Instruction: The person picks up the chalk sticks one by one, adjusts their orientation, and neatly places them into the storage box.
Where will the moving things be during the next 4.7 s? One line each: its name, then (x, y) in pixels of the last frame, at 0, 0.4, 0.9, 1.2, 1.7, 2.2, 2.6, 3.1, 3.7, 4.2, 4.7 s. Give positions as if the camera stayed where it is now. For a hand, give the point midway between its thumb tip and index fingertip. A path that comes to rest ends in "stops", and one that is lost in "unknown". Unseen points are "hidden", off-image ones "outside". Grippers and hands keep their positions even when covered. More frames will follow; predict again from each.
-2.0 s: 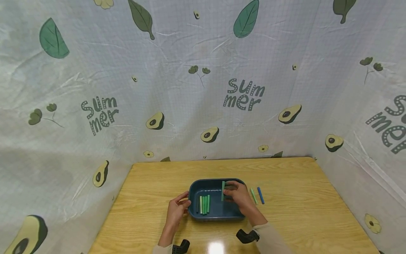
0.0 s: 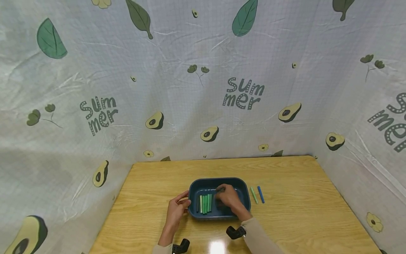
right hand: (213, 193) (223, 184) (242, 177) (250, 179) (258, 183) (262, 187) (262, 191) (260, 193) (262, 191) (262, 191) (263, 188)

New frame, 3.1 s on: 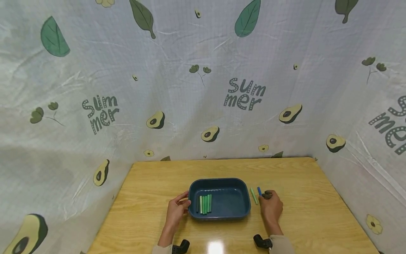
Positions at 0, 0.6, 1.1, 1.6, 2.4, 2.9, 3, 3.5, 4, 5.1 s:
blue chalk stick: (261, 195) (261, 194) (263, 193) (264, 189) (257, 183) (245, 184) (243, 184) (234, 186) (224, 191) (217, 200)
right hand: (260, 193) (262, 192) (262, 191) (263, 189) (255, 181) (244, 180) (243, 180) (232, 183) (223, 188) (215, 198)

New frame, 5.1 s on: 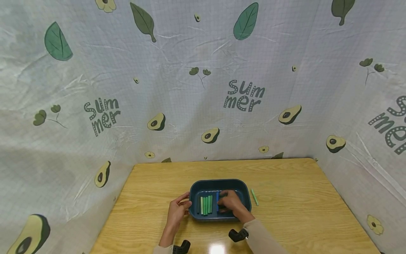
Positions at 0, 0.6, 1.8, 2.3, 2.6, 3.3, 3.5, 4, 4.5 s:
right hand: (216, 199) (217, 192) (248, 179) (257, 184) (258, 187) (256, 191) (255, 191) (254, 194) (254, 194)

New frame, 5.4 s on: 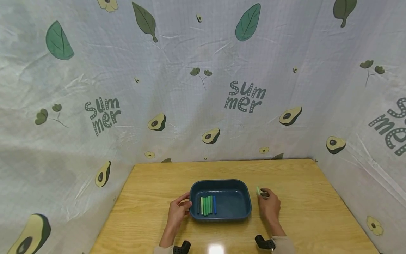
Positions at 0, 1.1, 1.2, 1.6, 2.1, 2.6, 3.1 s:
light green chalk stick: (259, 193) (257, 189) (255, 188) (247, 187) (238, 187) (228, 193) (223, 200)
right hand: (258, 192) (256, 184) (254, 184) (246, 182) (236, 182) (227, 189) (221, 195)

